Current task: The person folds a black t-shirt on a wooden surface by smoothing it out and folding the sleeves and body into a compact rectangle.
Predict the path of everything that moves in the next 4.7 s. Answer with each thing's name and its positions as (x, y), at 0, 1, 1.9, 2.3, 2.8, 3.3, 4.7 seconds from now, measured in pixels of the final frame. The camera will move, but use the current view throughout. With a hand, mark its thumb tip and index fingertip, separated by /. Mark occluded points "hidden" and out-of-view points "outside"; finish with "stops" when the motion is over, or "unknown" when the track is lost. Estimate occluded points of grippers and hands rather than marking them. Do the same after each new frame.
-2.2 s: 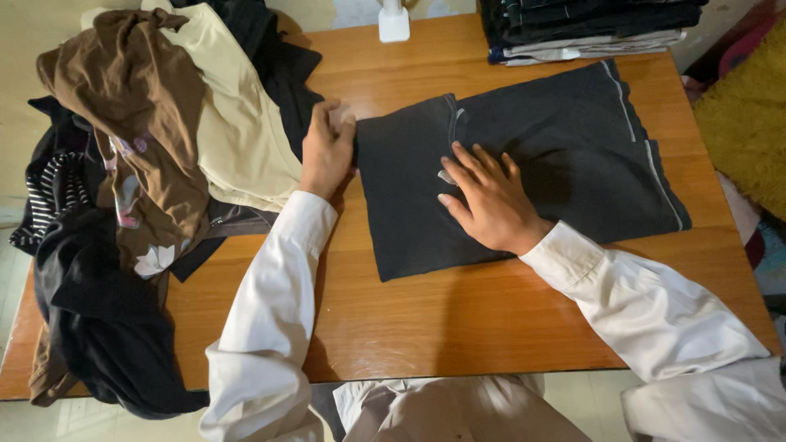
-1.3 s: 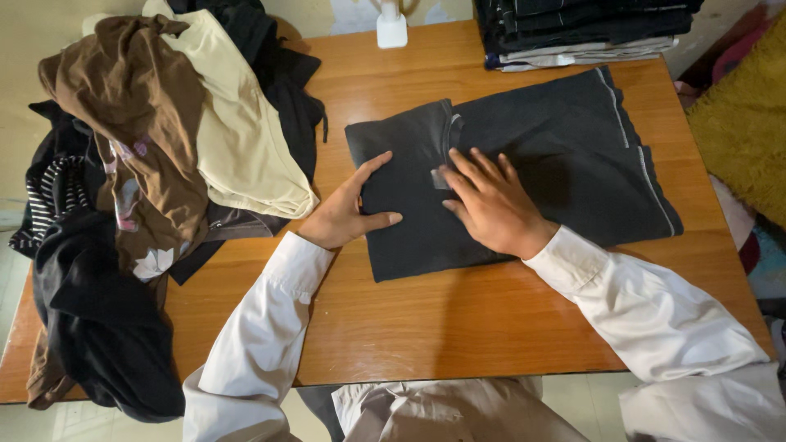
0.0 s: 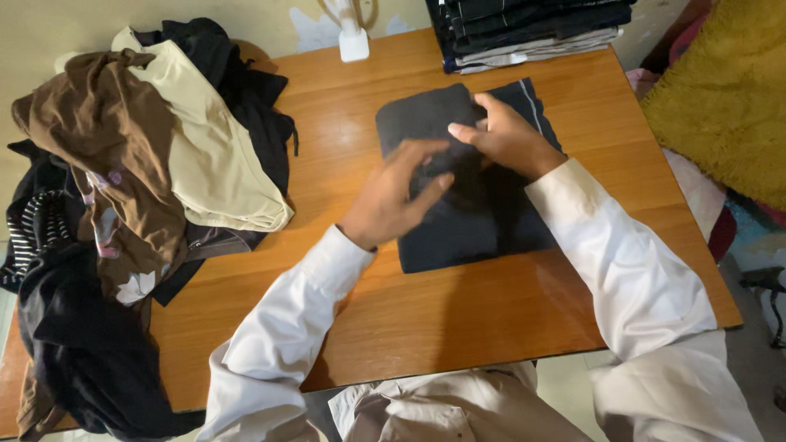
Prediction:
black t-shirt: (473, 182) (484, 176) (429, 204) (417, 242) (414, 248) (417, 245) (417, 242)
left hand: (452, 185)/(449, 144) (421, 183)/(422, 142) (351, 138)/(335, 140) (367, 155)/(352, 144) (374, 153)/(371, 152) (422, 196)/(405, 194) (422, 181)/(415, 148)
right hand: (454, 129)/(469, 100) (401, 221)/(393, 161) (413, 348)/(413, 311) (413, 315)/(419, 309) (432, 191)/(434, 189) (432, 164)/(431, 142) (432, 138)/(430, 129)

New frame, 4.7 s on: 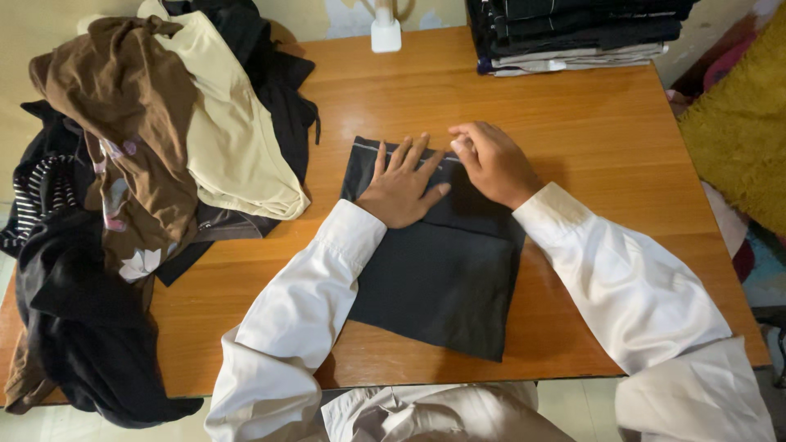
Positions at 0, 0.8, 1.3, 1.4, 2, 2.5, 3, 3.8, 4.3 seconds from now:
left hand: (442, 186)/(438, 152) (426, 172)/(431, 155) (419, 167)/(426, 156) (423, 166)/(427, 152) (425, 167)/(429, 153) (420, 175)/(437, 171) (425, 177)/(443, 165) (442, 189)/(448, 169) (444, 212)/(453, 184)
right hand: (459, 143)/(457, 134) (447, 155)/(451, 145) (445, 159)/(450, 147) (444, 161)/(449, 148) (444, 165)/(445, 148) (454, 161)/(446, 144) (451, 155)/(447, 140) (450, 159)/(448, 144) (451, 153)/(449, 143)

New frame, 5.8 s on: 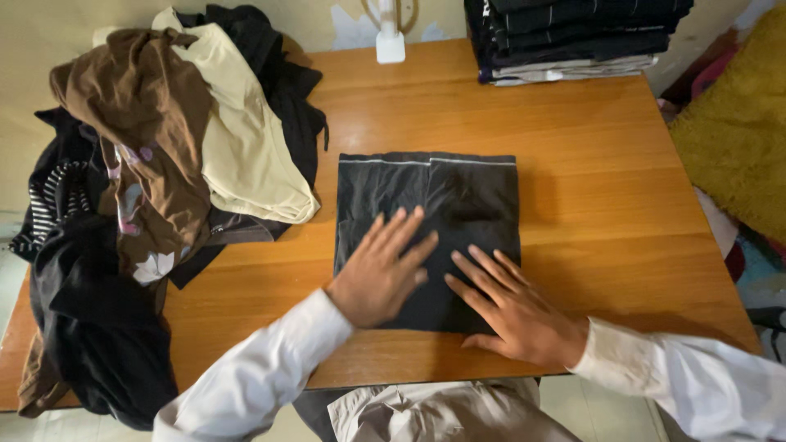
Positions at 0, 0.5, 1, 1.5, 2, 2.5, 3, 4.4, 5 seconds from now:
black t-shirt: (429, 241) (428, 239) (432, 255) (430, 190) (430, 193) (427, 192) (422, 191) (429, 205) (430, 202)
left hand: (423, 279)/(432, 235) (353, 317)/(379, 286) (344, 326)/(355, 287) (366, 194)/(328, 144) (347, 215)/(328, 183) (398, 186)/(389, 155) (414, 190)/(381, 149) (347, 172)/(343, 176) (342, 175)/(336, 179)
right hand: (464, 343)/(449, 277) (511, 318)/(485, 292) (548, 315)/(534, 277) (501, 185)/(527, 123) (508, 193)/(523, 160) (470, 178)/(475, 138) (439, 196)/(455, 142) (491, 147)/(497, 148) (492, 159)/(505, 157)

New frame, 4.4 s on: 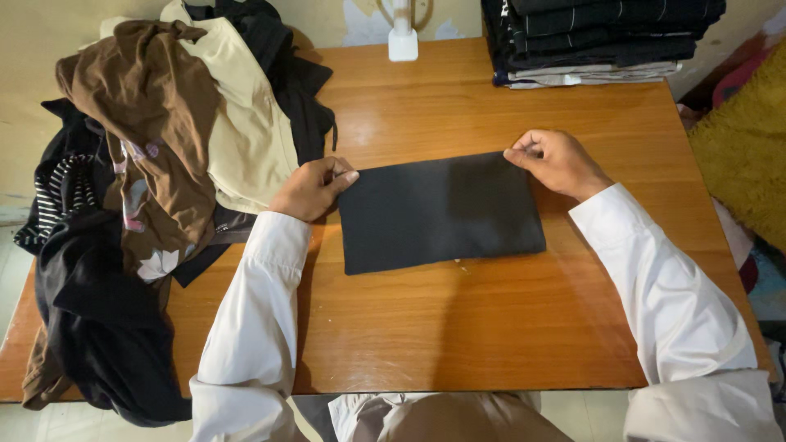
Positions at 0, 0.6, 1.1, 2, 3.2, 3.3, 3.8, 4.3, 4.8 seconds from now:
black t-shirt: (440, 211) (442, 209) (448, 208) (451, 209) (439, 231) (438, 227) (456, 238) (461, 227) (450, 234)
left hand: (357, 176)/(353, 179) (351, 178)/(346, 181) (365, 174)/(348, 155) (400, 224)/(398, 188) (431, 200)/(438, 166) (419, 194)/(419, 165) (448, 222)/(450, 182) (407, 202)/(385, 173) (377, 215)/(361, 206)
right hand: (507, 155)/(513, 155) (508, 167)/(521, 164) (495, 160)/(508, 127) (507, 195)/(531, 146) (421, 345)/(408, 302) (428, 324)/(436, 296) (455, 258)/(459, 214) (502, 196)/(516, 167) (519, 181)/(528, 164)

